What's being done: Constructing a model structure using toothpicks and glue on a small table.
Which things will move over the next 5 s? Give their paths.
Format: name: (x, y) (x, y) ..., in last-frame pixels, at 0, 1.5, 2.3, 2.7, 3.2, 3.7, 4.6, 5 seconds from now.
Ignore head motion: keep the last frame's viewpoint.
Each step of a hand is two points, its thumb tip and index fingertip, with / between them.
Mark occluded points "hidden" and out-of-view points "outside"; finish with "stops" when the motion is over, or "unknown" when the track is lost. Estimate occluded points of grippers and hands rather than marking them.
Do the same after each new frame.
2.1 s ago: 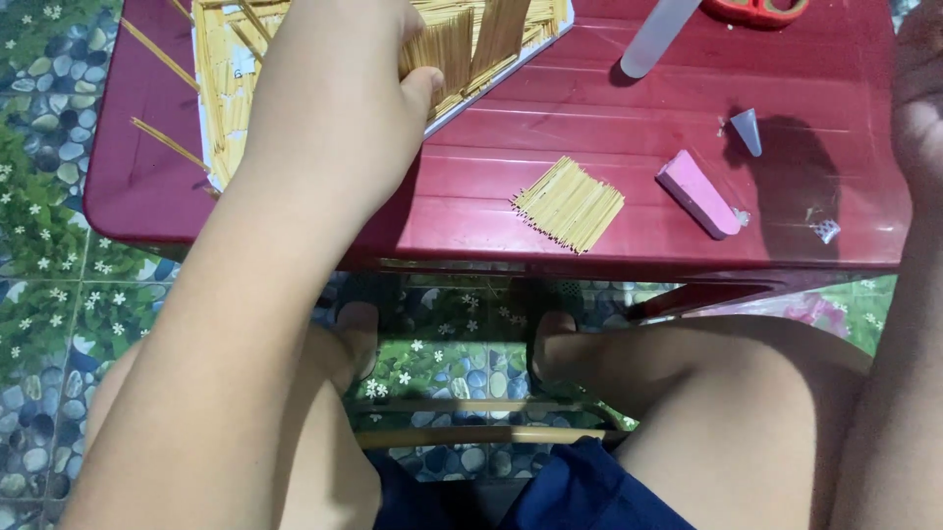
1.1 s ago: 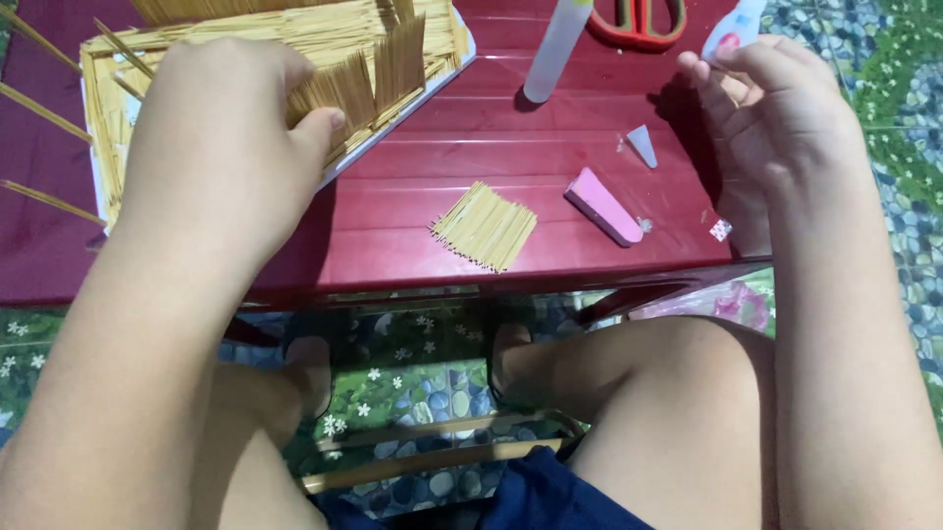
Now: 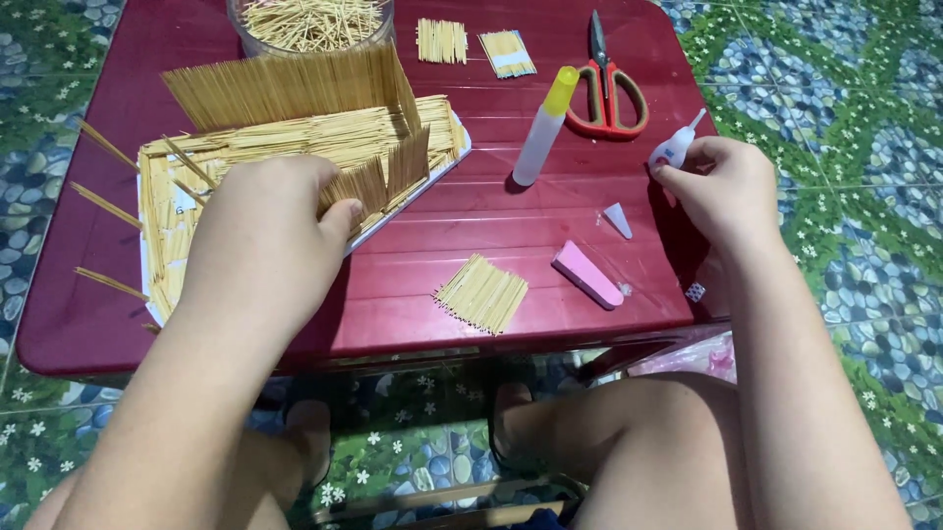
small white super glue bottle: (672, 150) (662, 140) (633, 141) (618, 149) (611, 152) stops
left hand: (347, 203)/(314, 230) (347, 207)/(318, 232) (346, 208)/(319, 229) (344, 206)/(321, 230) (343, 202)/(321, 227) (323, 204)/(330, 213) (329, 203)/(322, 217) (335, 200)/(329, 210)
right hand: (660, 171)/(673, 184) (657, 129)/(670, 154) (634, 151)/(648, 145) (632, 156)/(632, 161) (559, 112)/(542, 107) (367, 179)/(348, 160) (382, 171)/(369, 167) (393, 170)/(377, 170)

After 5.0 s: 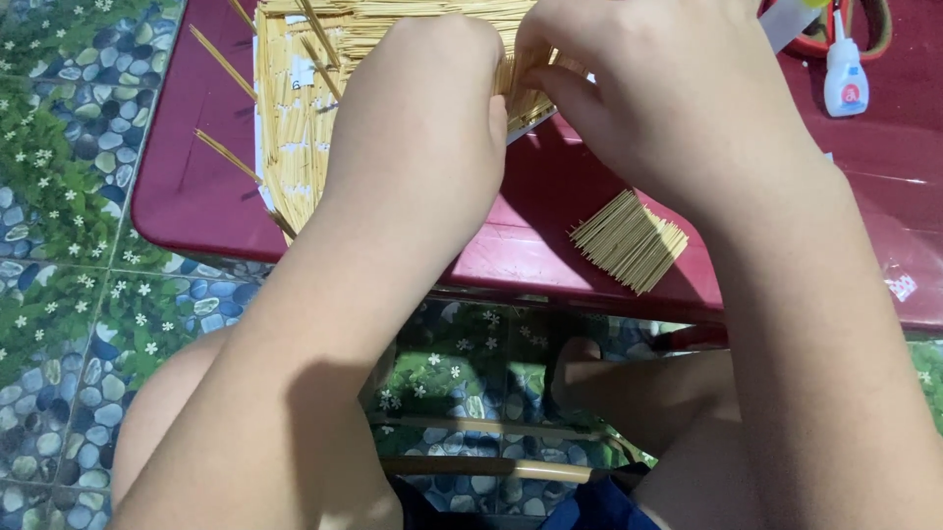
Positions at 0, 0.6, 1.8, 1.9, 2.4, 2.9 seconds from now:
left hand: (483, 94)/(474, 106) (484, 94)/(474, 106) (486, 94)/(468, 110) (489, 96)/(466, 115) (502, 100)/(462, 119) (475, 95)/(440, 128)
right hand: (566, 61)/(546, 58) (551, 56)/(526, 54) (549, 60)/(530, 58) (548, 62)/(525, 61) (553, 64)/(540, 68) (539, 72)/(548, 32)

